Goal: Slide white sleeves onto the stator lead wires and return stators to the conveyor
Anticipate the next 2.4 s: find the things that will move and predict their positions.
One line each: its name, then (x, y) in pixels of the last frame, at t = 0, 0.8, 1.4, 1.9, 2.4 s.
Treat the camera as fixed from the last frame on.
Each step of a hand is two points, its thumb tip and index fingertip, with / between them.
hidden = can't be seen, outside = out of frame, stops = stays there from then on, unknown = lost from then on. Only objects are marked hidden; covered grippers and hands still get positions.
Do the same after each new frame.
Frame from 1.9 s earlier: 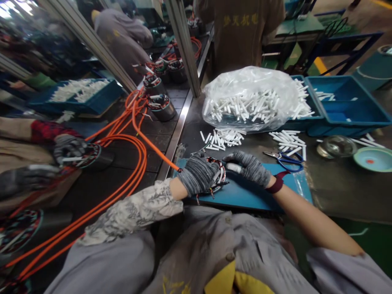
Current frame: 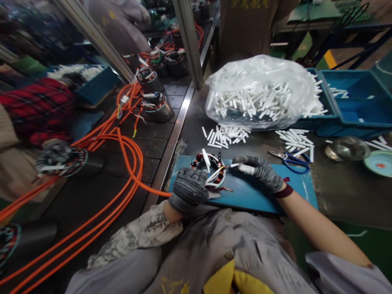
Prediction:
white sleeve: (236, 165) (226, 167) (223, 165) (223, 165) (227, 161)
left hand: (221, 192)/(205, 175) (216, 183)/(214, 169) (221, 186)/(214, 172) (219, 185)/(215, 171) (212, 184)/(216, 179)
right hand: (238, 168)/(233, 161) (225, 163)/(229, 176) (221, 167)/(218, 164) (220, 155)/(222, 161) (227, 145)/(228, 141)

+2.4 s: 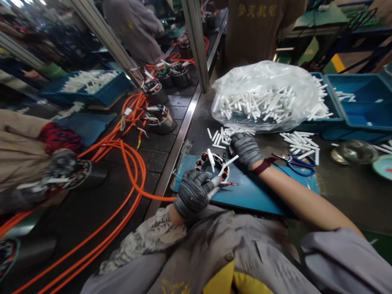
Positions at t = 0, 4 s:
stator with orange cable: (212, 170) (87, 201)
stator with orange cable: (159, 119) (201, 166)
left hand: (216, 183)/(220, 178) (215, 184)/(214, 166)
right hand: (231, 146)/(232, 143) (232, 169)/(228, 164)

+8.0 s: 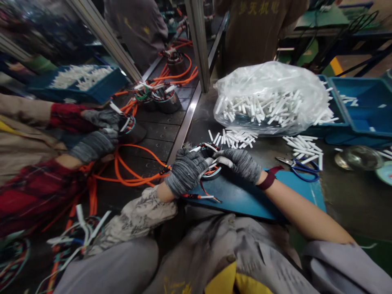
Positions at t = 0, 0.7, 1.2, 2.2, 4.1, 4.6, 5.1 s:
stator with orange cable: (206, 162) (209, 165) (208, 163) (208, 164) hidden hidden (88, 219)
stator with orange cable: (167, 98) (167, 98) (167, 98) (167, 98) hidden (158, 143) (201, 169)
white sleeve: (219, 159) (229, 161) (229, 160) (228, 159) hidden hidden hidden
white sleeve: hidden hidden (250, 149) (228, 179) hidden hidden hidden
left hand: (205, 166)/(213, 160) (203, 181)/(205, 175) (207, 178)/(209, 172) (210, 186)/(212, 162) unknown
right hand: (218, 159)/(210, 157) (228, 139)/(228, 134) (250, 153)/(248, 147) (241, 169)/(224, 177) (246, 188)/(240, 183) stops

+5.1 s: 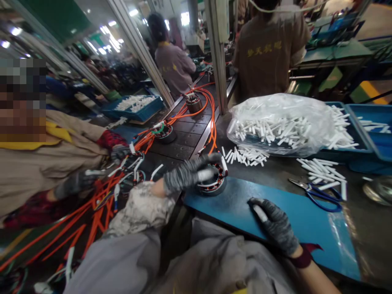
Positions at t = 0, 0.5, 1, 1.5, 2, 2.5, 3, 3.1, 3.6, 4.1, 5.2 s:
stator with orange cable: (211, 177) (213, 178) (214, 185) (223, 180) (221, 183) (217, 180) (219, 180) (219, 181) (219, 179) (223, 179) (219, 178)
white sleeve: hidden hidden hidden hidden hidden (291, 168) (266, 196) (266, 198) (247, 196) (232, 200) (230, 207)
left hand: (211, 165)/(215, 154) (192, 159)/(192, 162) unknown
right hand: (254, 206)/(250, 201) (203, 201)/(199, 184) (228, 170)/(217, 166) (308, 175)/(307, 168) (323, 179)/(324, 177) (298, 175)/(292, 165) (264, 200)/(261, 193) (261, 199)/(259, 192) (244, 199)/(242, 191) (234, 201)/(236, 208) (250, 192)/(238, 193)

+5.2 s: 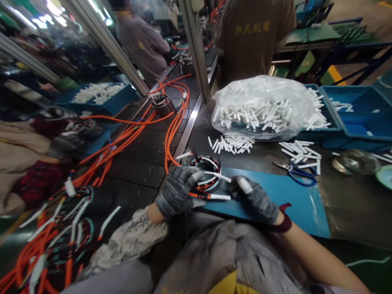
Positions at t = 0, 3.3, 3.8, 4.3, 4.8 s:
stator with orange cable: (162, 105) (146, 129) (173, 151) (212, 183) (217, 185)
left hand: (208, 197)/(204, 176) (157, 122)/(152, 125) unknown
right hand: (238, 180)/(227, 183) (258, 202)/(249, 193) (256, 198)/(249, 191) (249, 188)/(243, 173) (238, 179)/(228, 170)

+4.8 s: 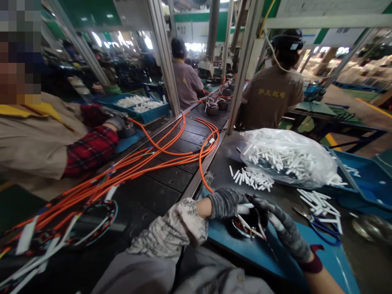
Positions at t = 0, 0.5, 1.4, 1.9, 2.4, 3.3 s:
stator with orange cable: (248, 219) (247, 223) (247, 220) (243, 216) (242, 212) (240, 204)
left hand: (249, 212)/(252, 208) (243, 211)/(233, 208) (253, 218)/(242, 210) (228, 221)/(232, 212) unknown
right hand: (270, 218)/(261, 205) (250, 214)/(243, 211) (268, 212)/(260, 207) (254, 244)/(249, 237) (267, 195)/(265, 191) (275, 224)/(267, 215)

